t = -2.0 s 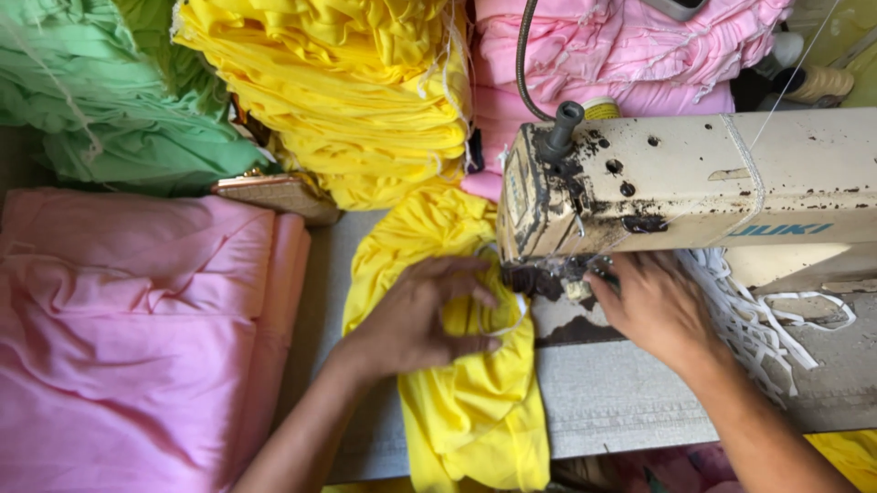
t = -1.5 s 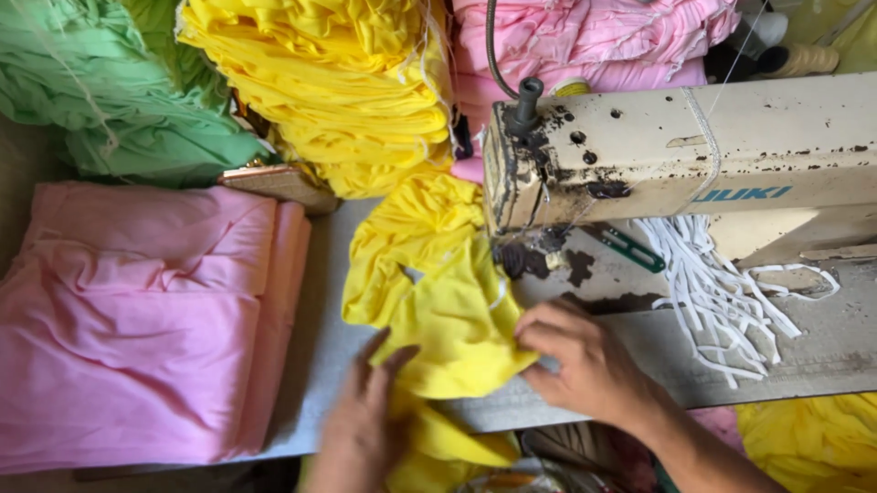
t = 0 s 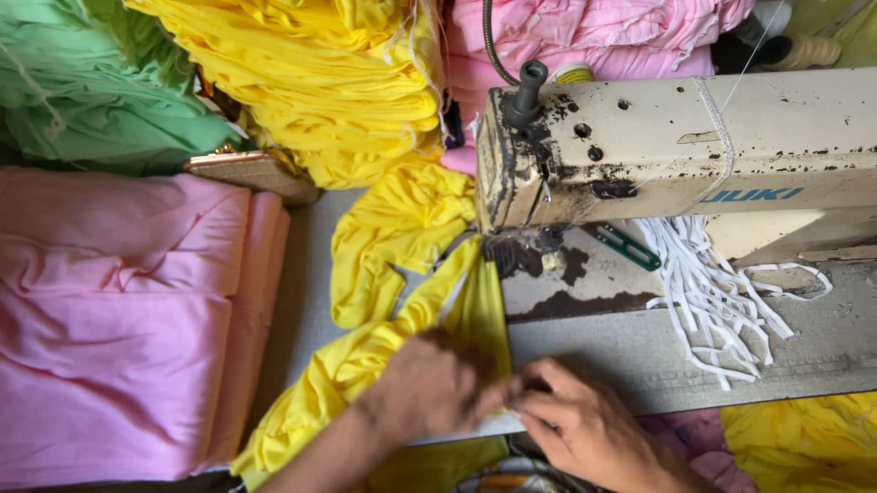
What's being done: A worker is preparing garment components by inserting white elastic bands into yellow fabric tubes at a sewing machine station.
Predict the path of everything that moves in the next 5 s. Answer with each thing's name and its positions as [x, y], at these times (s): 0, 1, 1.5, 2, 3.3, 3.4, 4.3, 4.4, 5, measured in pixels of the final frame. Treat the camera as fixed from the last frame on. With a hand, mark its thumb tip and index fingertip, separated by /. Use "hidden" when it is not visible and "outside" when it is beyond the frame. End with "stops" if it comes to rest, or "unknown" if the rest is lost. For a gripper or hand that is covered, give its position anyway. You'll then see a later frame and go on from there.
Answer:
yellow fabric garment: [384, 356] [411, 327] [378, 342] [403, 364] [379, 333] [377, 332] [374, 349] [374, 347] [368, 295]
white elastic band: hidden hidden hidden hidden hidden hidden [477, 397] [477, 397] [485, 358]
left hand: [515, 389]/[471, 397] [433, 326]/[434, 296] [500, 338]/[482, 340] [521, 453]/[516, 436] [497, 394]/[491, 373] [499, 346]/[501, 314] [468, 340]/[480, 330] [478, 352]/[505, 335] [457, 310]/[459, 306]
right hand: [518, 415]/[508, 407] [489, 321]/[470, 295] [517, 422]/[519, 421] [535, 425]/[512, 415] [499, 380]/[491, 357] [490, 427]/[498, 411] [512, 426]/[503, 420] [512, 425]/[501, 417] [495, 309]/[481, 306]

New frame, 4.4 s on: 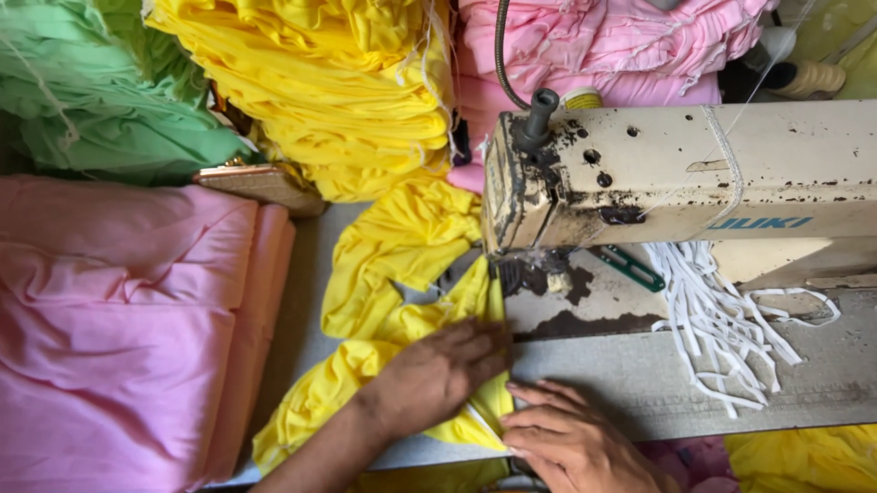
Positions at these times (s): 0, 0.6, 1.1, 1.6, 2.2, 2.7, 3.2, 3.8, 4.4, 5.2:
yellow fabric garment: [377, 363] [372, 310] [390, 345] [414, 375] [374, 346] [403, 356] [393, 377] [378, 341] [375, 276] [390, 297]
white elastic band: [480, 418] [490, 378] [499, 341] hidden hidden hidden hidden hidden hidden hidden
left hand: [482, 371]/[509, 354] [461, 328]/[463, 323] [525, 443]/[487, 438] [517, 463]/[506, 457] [488, 332]/[502, 311] [466, 460]/[470, 447] [471, 379]/[521, 351] [471, 346]/[512, 325] [452, 277]/[479, 278] [488, 476]/[469, 471]
right hand: [515, 448]/[504, 439] [499, 327]/[485, 324] [523, 435]/[533, 456] [531, 456]/[519, 453] [517, 386]/[503, 378] [522, 420]/[492, 402] outside [517, 439]/[501, 435] [477, 367]/[458, 336] [484, 484]/[472, 452]

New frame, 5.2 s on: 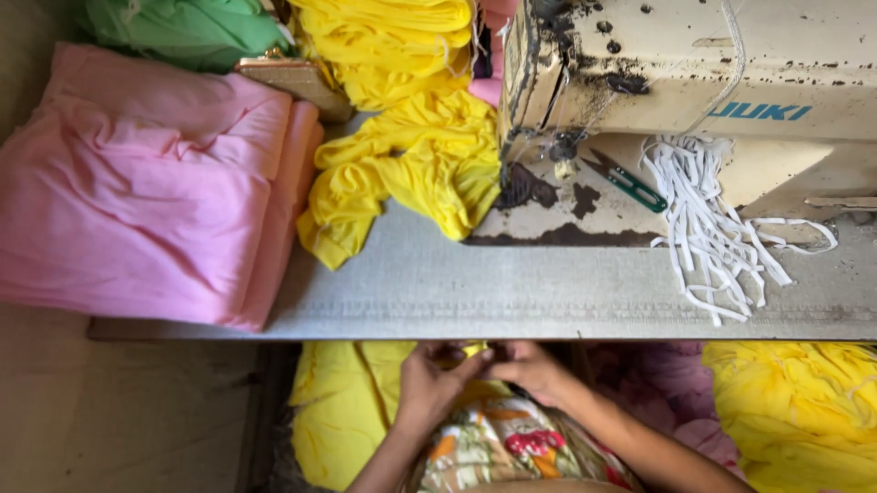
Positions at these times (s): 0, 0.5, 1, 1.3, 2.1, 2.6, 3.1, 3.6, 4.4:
yellow fabric garment: [473, 359] [465, 372] [411, 396] [585, 482] [504, 285] [508, 280] [503, 273] stops
white elastic band: hidden hidden hidden hidden hidden hidden [451, 270] [481, 252] [488, 324]
left hand: [485, 356]/[468, 355] [455, 368]/[451, 373] [397, 422]/[401, 420] [492, 465]/[503, 437] [481, 163]/[482, 155] [486, 192]/[500, 177] [361, 266]/[365, 262] [345, 245]/[352, 240] [499, 284]/[505, 252]
right hand: [480, 377]/[472, 352] [461, 381]/[470, 367] outside/[432, 380] [592, 483]/[576, 476] [547, 173]/[570, 182] [614, 183]/[612, 174] [522, 291]/[511, 281] [631, 251]/[628, 237] [497, 286]/[506, 274]

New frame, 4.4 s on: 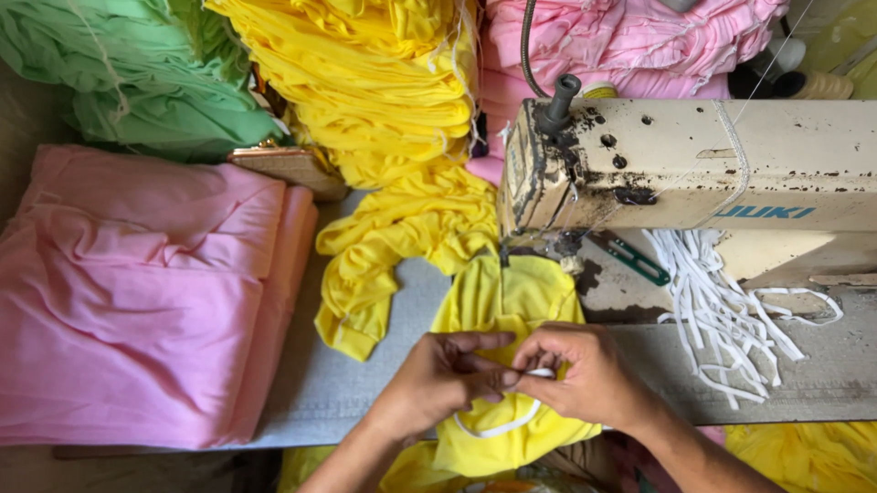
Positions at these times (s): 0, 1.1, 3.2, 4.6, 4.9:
yellow fabric garment: [510, 342] [513, 368] [527, 358] [472, 344] [501, 368]
white elastic band: [500, 429] [513, 350] [543, 279] [506, 282] [496, 285]
green thread snips: [633, 259] [633, 259] [633, 259] [598, 254] [616, 248]
left hand: [511, 388]/[512, 340] [502, 283]/[499, 272] [548, 303]/[521, 255] [477, 314]/[489, 265] [495, 358]/[490, 346]
right hand: [507, 383]/[516, 372] [514, 292]/[517, 287] unknown

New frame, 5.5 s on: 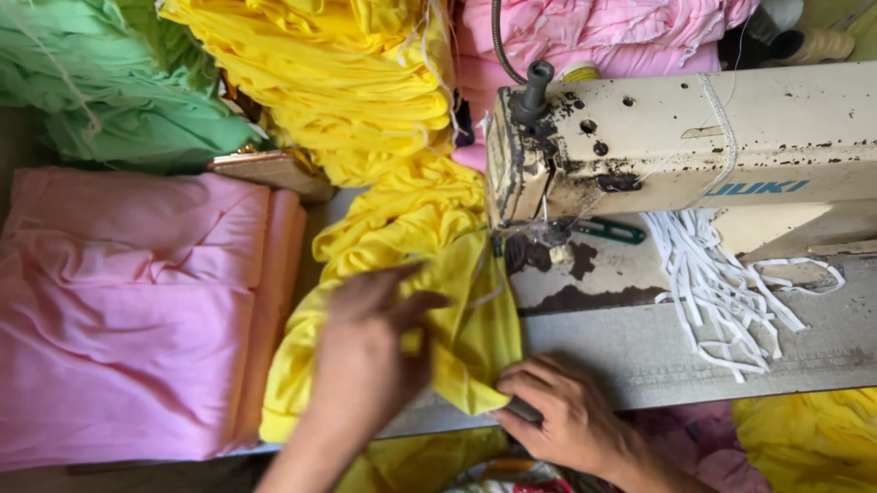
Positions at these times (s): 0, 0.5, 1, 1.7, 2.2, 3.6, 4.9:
yellow fabric garment: [438, 329] [401, 321] [417, 358] [403, 325] [421, 316] [394, 331] [413, 326]
white elastic band: [486, 294] [503, 305] [480, 314] hidden hidden [497, 366] [515, 325]
left hand: [411, 333]/[440, 298] [508, 390]/[482, 394] [517, 446]/[539, 408] [488, 293]/[508, 280] [442, 307]/[440, 288] [490, 337]/[514, 312] [522, 408]/[518, 387]
right hand: [490, 407]/[501, 395] [536, 401]/[529, 410] [535, 409]/[517, 389] [525, 359]/[510, 355] [498, 309]/[486, 285] [523, 386]/[510, 377] [542, 387]/[544, 402]

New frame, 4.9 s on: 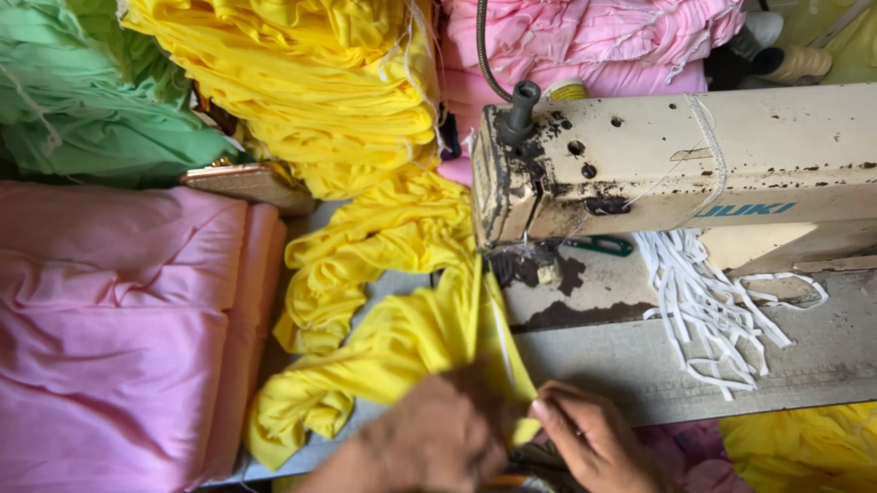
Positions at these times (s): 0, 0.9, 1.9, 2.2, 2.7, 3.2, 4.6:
yellow fabric garment: [397, 349] [383, 355] [391, 353] [383, 353] [373, 303] [388, 345] [382, 295]
left hand: [510, 437]/[506, 414] [471, 337]/[500, 320] [481, 364]/[483, 358] [477, 356]/[502, 337] [442, 329]/[457, 335] [469, 355]/[496, 335] [477, 464]/[464, 458]
right hand: [531, 413]/[533, 429] [508, 405]/[496, 397] [507, 473]/[502, 460] [510, 454]/[502, 442] [494, 339]/[478, 335] [516, 454]/[504, 444] [493, 444]/[484, 439]

